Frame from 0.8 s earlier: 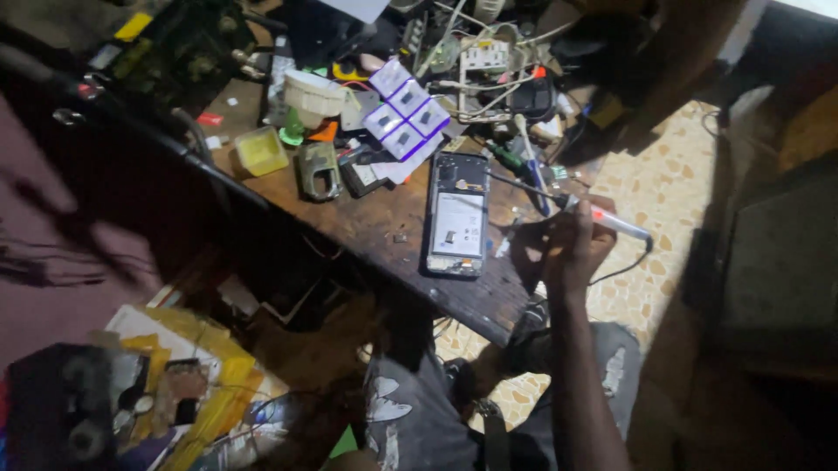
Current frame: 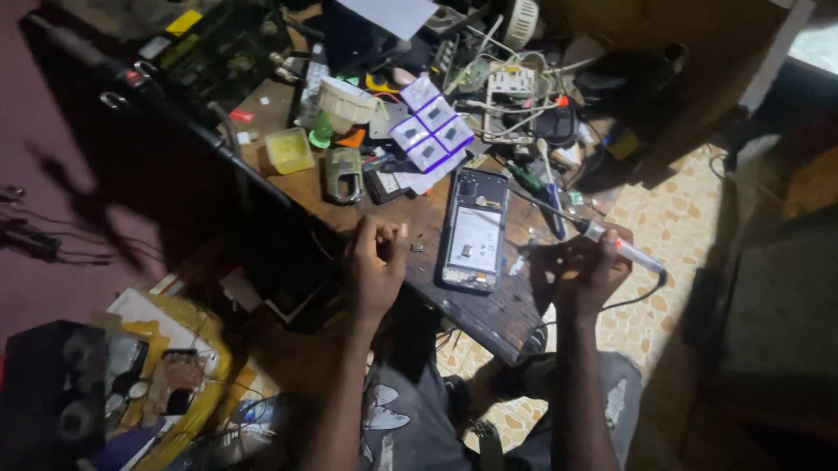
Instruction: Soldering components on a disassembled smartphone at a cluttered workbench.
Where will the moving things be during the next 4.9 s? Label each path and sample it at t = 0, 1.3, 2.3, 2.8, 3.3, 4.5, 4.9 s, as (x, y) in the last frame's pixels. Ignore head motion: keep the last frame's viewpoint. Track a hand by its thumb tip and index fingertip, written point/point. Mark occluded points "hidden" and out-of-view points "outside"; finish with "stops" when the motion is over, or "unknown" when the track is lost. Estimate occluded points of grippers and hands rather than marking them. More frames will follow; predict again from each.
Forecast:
soldering iron with red light: (604, 235) (602, 236) (605, 235) (603, 235) (607, 236) (529, 262) (526, 260)
left hand: (401, 226)/(392, 242) (415, 253)/(415, 246) (409, 237)/(415, 230) (408, 237)/(406, 234) (479, 253)/(481, 248) (482, 279)/(475, 275) (480, 270)/(475, 271)
right hand: (614, 229)/(602, 232) (611, 229)/(604, 227) (612, 229)/(604, 227) (610, 229)/(604, 227) (613, 231)/(602, 230) (510, 283)/(517, 258) (502, 281)/(506, 253)

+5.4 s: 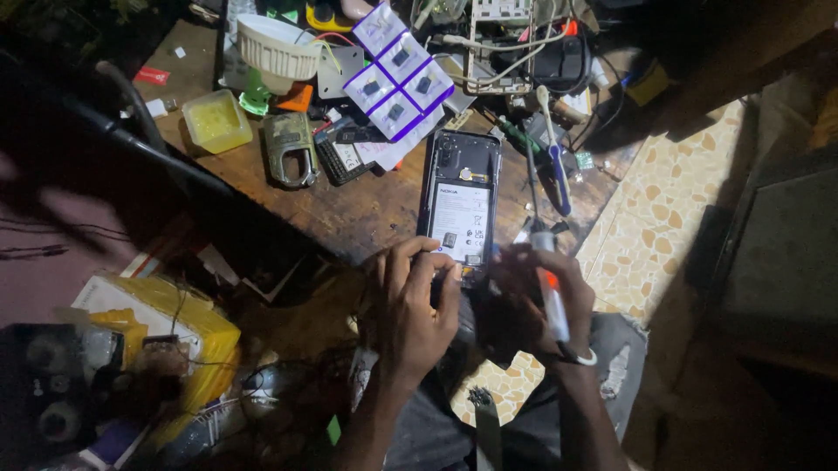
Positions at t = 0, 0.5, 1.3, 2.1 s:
soldering iron with red light: (546, 262) (624, 214) (598, 210) (599, 209)
right hand: (510, 282)/(524, 258) (628, 227)/(622, 211) (593, 212)/(590, 212) (592, 211)/(588, 215)

